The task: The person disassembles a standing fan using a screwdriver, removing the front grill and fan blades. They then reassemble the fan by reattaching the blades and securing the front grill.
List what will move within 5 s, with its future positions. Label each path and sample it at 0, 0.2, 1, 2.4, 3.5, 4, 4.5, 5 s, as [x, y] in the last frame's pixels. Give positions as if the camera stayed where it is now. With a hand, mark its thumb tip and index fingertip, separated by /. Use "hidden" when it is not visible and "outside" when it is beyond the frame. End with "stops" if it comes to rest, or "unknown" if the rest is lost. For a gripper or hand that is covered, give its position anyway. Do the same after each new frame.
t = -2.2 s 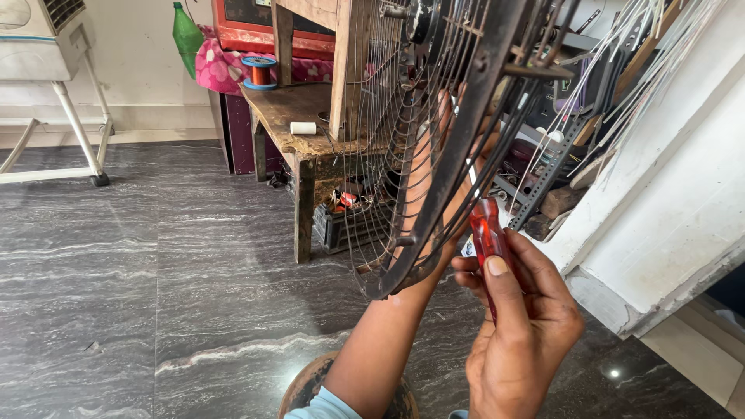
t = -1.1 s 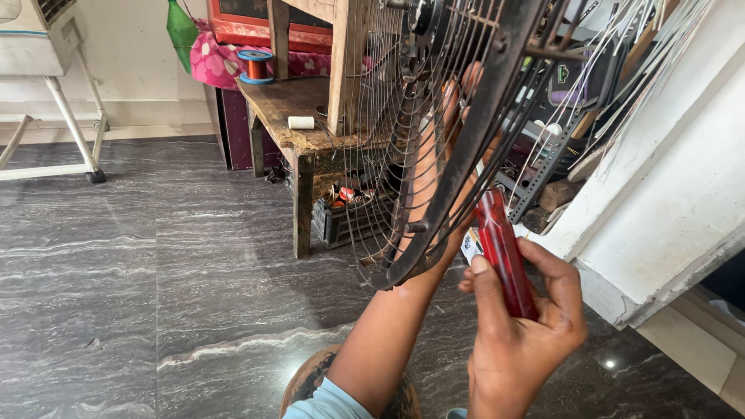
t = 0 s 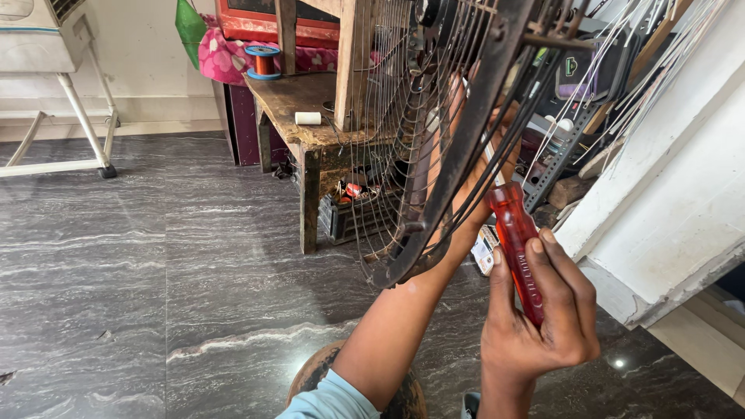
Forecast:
red-handled screwdriver: [508, 207] [508, 208] [498, 224] [507, 213] [509, 199] [506, 198] [512, 199] [511, 196]
black standing fan with rear grill: [442, 119] [444, 121] [454, 125] [451, 131] [448, 112] [445, 117] [455, 117] [449, 121]
left hand: [456, 105]/[493, 104] [461, 130]/[499, 125] [476, 143]/[482, 116] [458, 127]/[469, 88] [471, 144]/[488, 122] [467, 139]/[481, 129] [479, 121]/[493, 123] [469, 80]/[481, 86]
right hand: [501, 254]/[531, 243] [502, 255]/[530, 244] [485, 269]/[516, 262] [504, 264]/[548, 250] [510, 245]/[549, 233] [508, 245]/[535, 243] [508, 246]/[548, 259] [509, 245]/[545, 243]

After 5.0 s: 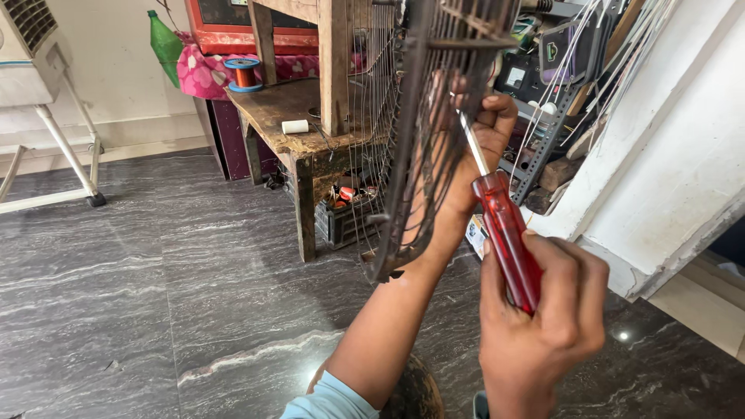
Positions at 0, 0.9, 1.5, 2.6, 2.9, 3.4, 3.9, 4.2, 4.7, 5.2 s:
red-handled screwdriver: [494, 196] [500, 194] [486, 195] [479, 205] [475, 199] [490, 230] [477, 217] [478, 214] [486, 213] [497, 233]
black standing fan with rear grill: [425, 122] [429, 119] [424, 111] [425, 122] [427, 114] [439, 120] [428, 135] [430, 136] [436, 136] [437, 133]
left hand: [442, 79]/[454, 84] [461, 310]/[461, 295] [415, 46]/outside [387, 16]/outside outside/[412, 9] outside/[394, 13] [376, 12]/[385, 25] [377, 16]/[377, 31] [389, 24]/[382, 52] [387, 25]/[381, 56]
right hand: [496, 245]/[532, 240] [501, 248]/[528, 216] [486, 256]/[513, 205] [482, 265]/[501, 221] [472, 266]/[489, 217] [476, 269]/[495, 226] [486, 274]/[465, 246] [489, 264]/[486, 249] [508, 251]/[458, 247] [523, 241]/[494, 242]

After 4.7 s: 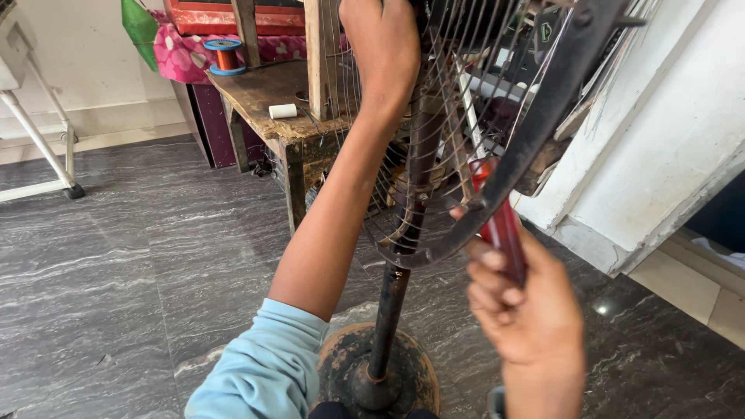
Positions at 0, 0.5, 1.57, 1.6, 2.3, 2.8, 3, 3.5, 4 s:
red-handled screwdriver: [483, 177] [493, 198] [460, 208] [457, 212] [463, 196] [469, 182] [478, 177] [484, 179] [495, 173]
black standing fan with rear grill: [433, 102] [434, 99] [420, 103] [419, 102] [417, 105] [423, 105] [424, 107] [427, 105] [429, 101]
left hand: outside/[380, 11] outside/[379, 16] outside/[378, 14] outside/[378, 14] outside outside/[381, 2] outside outside [376, 9]/outside
right hand: [504, 214]/[454, 211] [518, 205]/[489, 209] [461, 207]/[459, 201] [463, 206]/[457, 200] [462, 215]/[473, 199] [460, 225]/[464, 205] [474, 221]/[491, 206] [482, 223]/[477, 195] [526, 193]/[489, 190]

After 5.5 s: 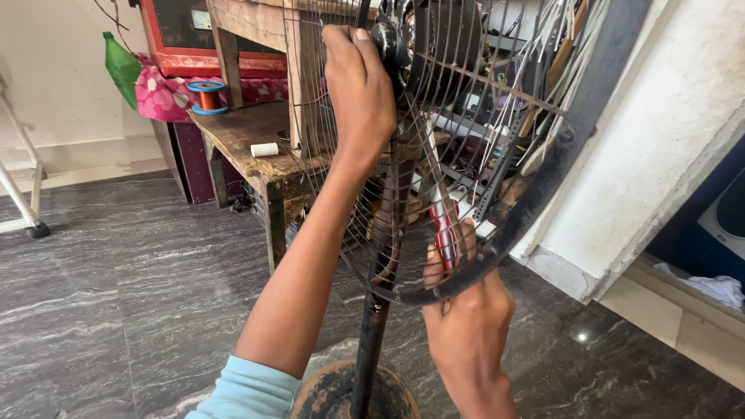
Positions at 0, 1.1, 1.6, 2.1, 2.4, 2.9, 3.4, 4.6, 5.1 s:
red-handled screwdriver: [445, 216] [463, 213] [476, 399] outside outside outside outside outside outside
black standing fan with rear grill: [413, 134] hidden [289, 282] stops
white three-blade fan propeller: hidden hidden outside outside outside outside outside outside [595, 392]
right hand: [437, 258]/[453, 232] [488, 237]/[451, 229] [480, 411]/[466, 400] outside outside outside outside outside [651, 416]/[653, 412]

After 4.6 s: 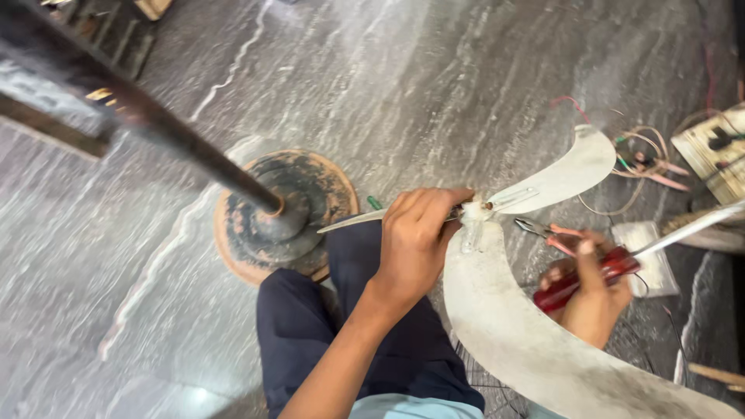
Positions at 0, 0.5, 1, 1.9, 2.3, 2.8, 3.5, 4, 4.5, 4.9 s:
red-handled screwdriver: [619, 263] [633, 192] hidden hidden hidden hidden hidden hidden hidden hidden
white three-blade fan propeller: [478, 212] [434, 173] hidden hidden hidden hidden hidden hidden hidden hidden
left hand: [457, 218]/[463, 191] [430, 204]/[419, 140] unknown
right hand: [579, 253]/[584, 244] [551, 170]/[560, 143] unknown

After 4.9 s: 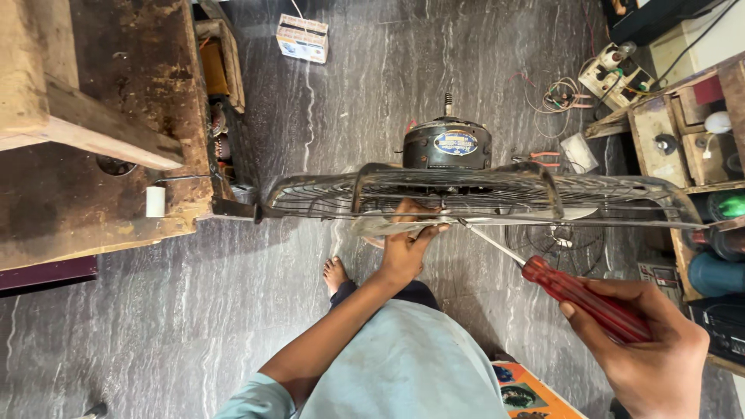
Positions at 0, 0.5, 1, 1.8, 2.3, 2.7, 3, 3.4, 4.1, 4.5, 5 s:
red-handled screwdriver: [541, 272] [534, 280] [547, 272] [542, 274] [553, 261] [569, 263] [573, 269] [579, 270] [610, 306] [496, 284] [486, 307]
black standing fan with rear grill: [448, 180] [448, 180] [448, 180] [448, 180] [448, 180] [459, 213] [470, 223] [470, 223] [471, 214] [469, 214] [475, 219]
white three-blade fan propeller: [442, 221] [436, 229] [441, 235] [440, 225] [443, 230] [443, 240] [441, 251] [442, 253] [451, 241] [451, 242] [451, 249]
left hand: [437, 228]/[436, 216] [428, 239]/[430, 226] [432, 241]/[435, 228] [433, 233]/[434, 220] [436, 236]/[439, 224] [434, 253]/[440, 236] [436, 274]/[445, 242] [439, 269]/[451, 252] [434, 270]/[459, 244] [432, 273]/[455, 247] [441, 260]/[449, 239]
right hand: [571, 307]/[592, 290] [565, 313]/[587, 296] [577, 307]/[602, 294] [572, 309]/[596, 291] [587, 287]/[623, 283] [610, 265]/[663, 260] [617, 267]/[662, 267] [626, 273]/[674, 277] [665, 306]/[701, 310] [482, 289]/[484, 281] [462, 280]/[466, 287]

